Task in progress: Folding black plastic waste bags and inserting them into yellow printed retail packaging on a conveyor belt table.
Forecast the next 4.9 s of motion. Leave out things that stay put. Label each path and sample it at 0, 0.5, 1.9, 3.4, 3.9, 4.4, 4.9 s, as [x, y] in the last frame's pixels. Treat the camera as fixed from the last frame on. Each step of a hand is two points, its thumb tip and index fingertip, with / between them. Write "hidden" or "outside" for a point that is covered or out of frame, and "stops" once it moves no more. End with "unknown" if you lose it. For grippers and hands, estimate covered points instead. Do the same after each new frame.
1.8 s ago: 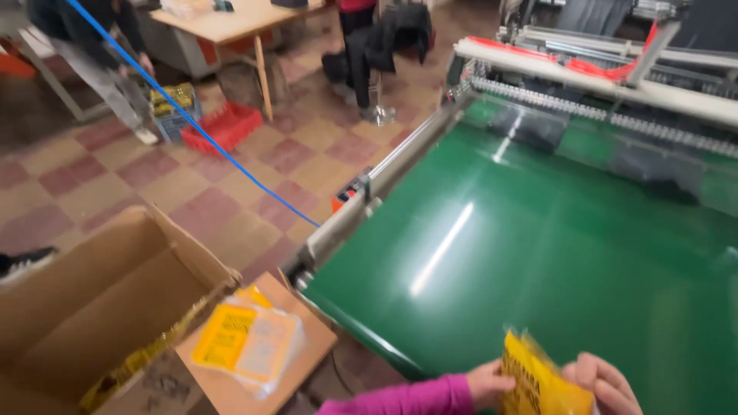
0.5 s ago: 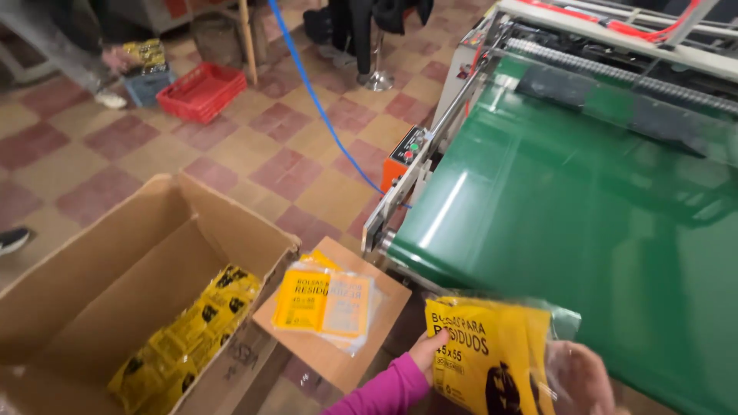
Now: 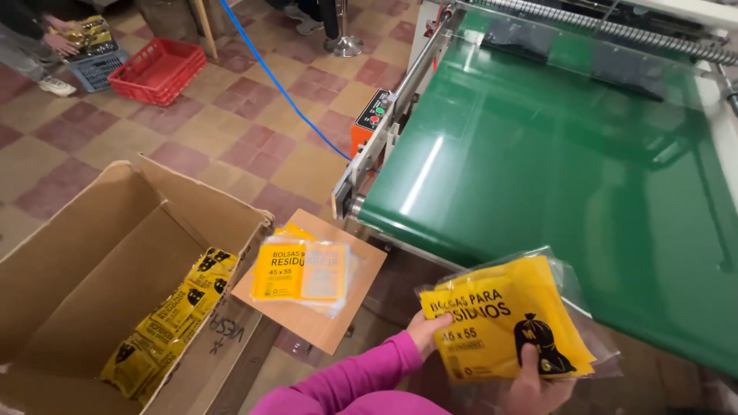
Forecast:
yellow printed pack of waste bags: [503, 323] outside outside outside outside outside outside
yellow printed pack of waste bags: [565, 317] outside outside outside outside outside outside
left hand: [449, 314]/[454, 304] outside/[548, 387] outside outside outside outside outside
right hand: [526, 344]/[558, 331] outside outside outside outside outside outside

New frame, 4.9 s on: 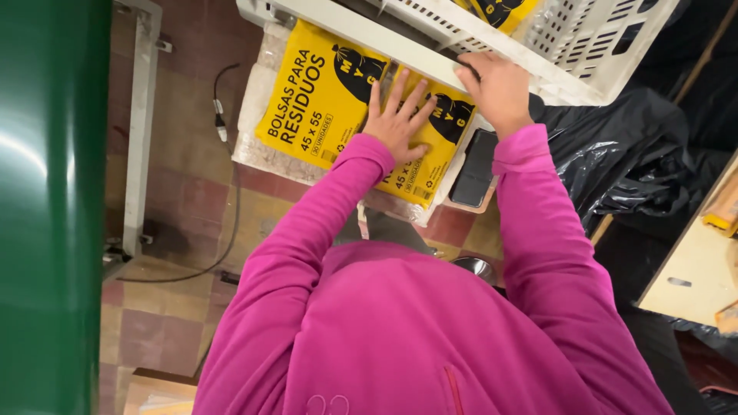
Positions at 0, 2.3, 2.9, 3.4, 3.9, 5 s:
yellow printed pack of waste bags: [321, 97] [321, 97] [321, 97] [321, 97] [321, 97] [306, 116]
yellow printed pack of waste bags: [424, 143] [398, 122] [397, 121] [398, 119] [415, 120] [433, 152]
white heat sealer arm with black handle: [398, 48] hidden hidden outside [372, 14] [425, 18]
left hand: [428, 149]/[433, 97] [429, 159]/[399, 117] [425, 159]/[392, 119] [421, 157]/[388, 116] [398, 140]/[373, 106] [290, 112]/[270, 95]

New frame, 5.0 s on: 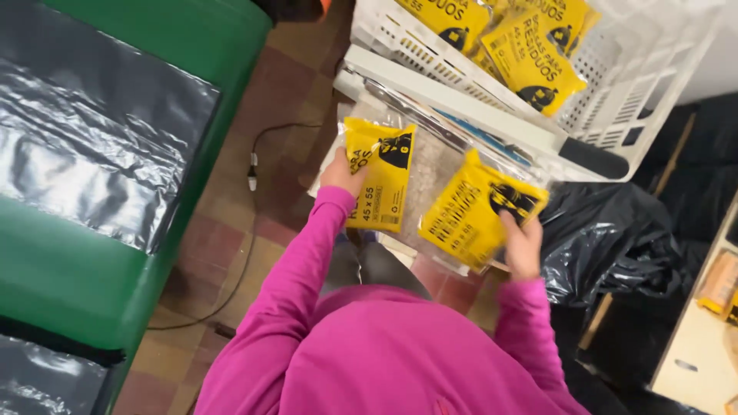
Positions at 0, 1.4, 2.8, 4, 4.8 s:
stack of black plastic waste bags: [52, 375] outside outside outside [63, 327]
left hand: [366, 168]/[350, 154] outside outside outside [50, 392]/[59, 374]
right hand: [503, 213]/[507, 196] [185, 268]/[158, 262] outside outside [160, 339]/[131, 346]

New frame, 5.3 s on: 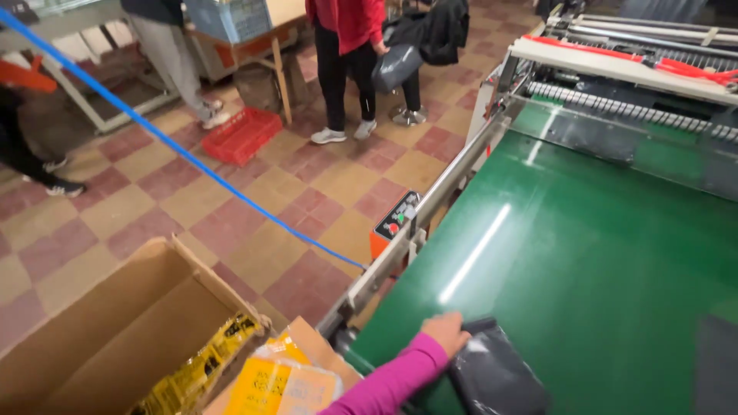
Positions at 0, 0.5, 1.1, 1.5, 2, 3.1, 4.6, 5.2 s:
stack of black plastic waste bags: [717, 367] [717, 367] outside outside outside outside outside outside
yellow printed packaging sleeve: hidden hidden hidden hidden hidden hidden outside [277, 402]
left hand: [477, 338]/[463, 327] outside outside [654, 414]/[638, 409] [638, 410]/[625, 414] outside outside outside

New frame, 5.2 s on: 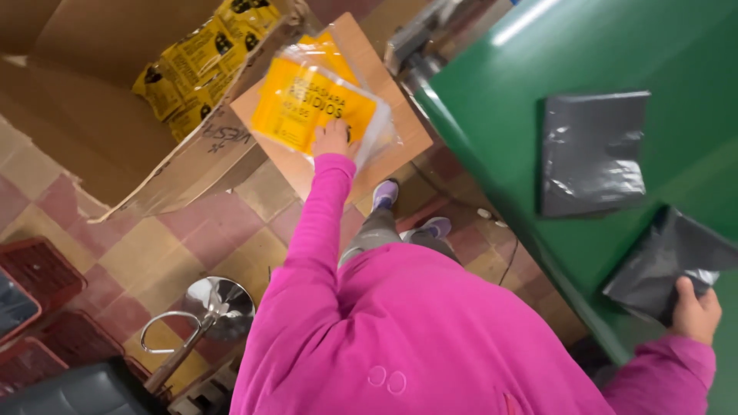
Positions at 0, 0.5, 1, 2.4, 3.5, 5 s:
stack of black plastic waste bags: [593, 153] [593, 153] [593, 153] [593, 153] [581, 147] [587, 218]
stack of black plastic waste bags: [669, 265] [645, 290] [633, 339] [640, 295] hidden hidden
yellow printed packaging sleeve: [317, 110] [434, 118] [682, 207] [728, 223] [707, 245] [712, 263]
yellow printed packaging sleeve: hidden [315, 116] [315, 116] [315, 116] [315, 116] [458, 82]
left hand: [352, 142]/[340, 130] [430, 153]/[436, 144] [640, 250]/[649, 240] [664, 269]/[671, 255] [601, 102]/[605, 76] [502, 115]/[499, 113]
right hand: [684, 278]/[688, 277] [674, 307]/[672, 298] [666, 360]/[668, 341] [679, 293]/[673, 287] [680, 216]/[705, 201] [628, 217]/[624, 205]

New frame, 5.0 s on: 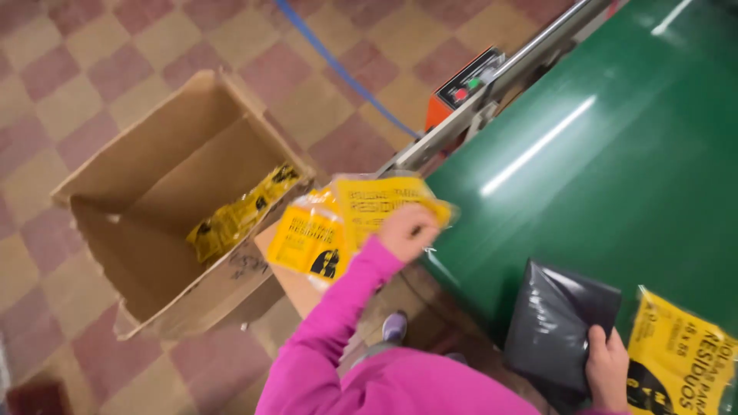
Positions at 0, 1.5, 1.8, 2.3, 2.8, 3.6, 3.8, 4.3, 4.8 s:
stack of black plastic waste bags: [562, 329] [517, 303] [513, 336] hidden hidden hidden hidden hidden hidden
yellow printed packaging sleeve: [680, 360] [680, 360] [680, 360] [680, 360] [728, 383] outside outside outside outside
yellow printed packaging sleeve: [390, 210] [543, 213] [540, 270] outside [690, 355] outside outside outside outside
left hand: [432, 231]/[430, 231] [483, 254]/[476, 246] [471, 299]/[468, 294] [621, 305]/[623, 292] [693, 389]/[711, 346] outside outside outside outside
right hand: [597, 325]/[593, 314] [566, 278]/[563, 280] [563, 341]/[562, 347] outside outside outside outside outside outside

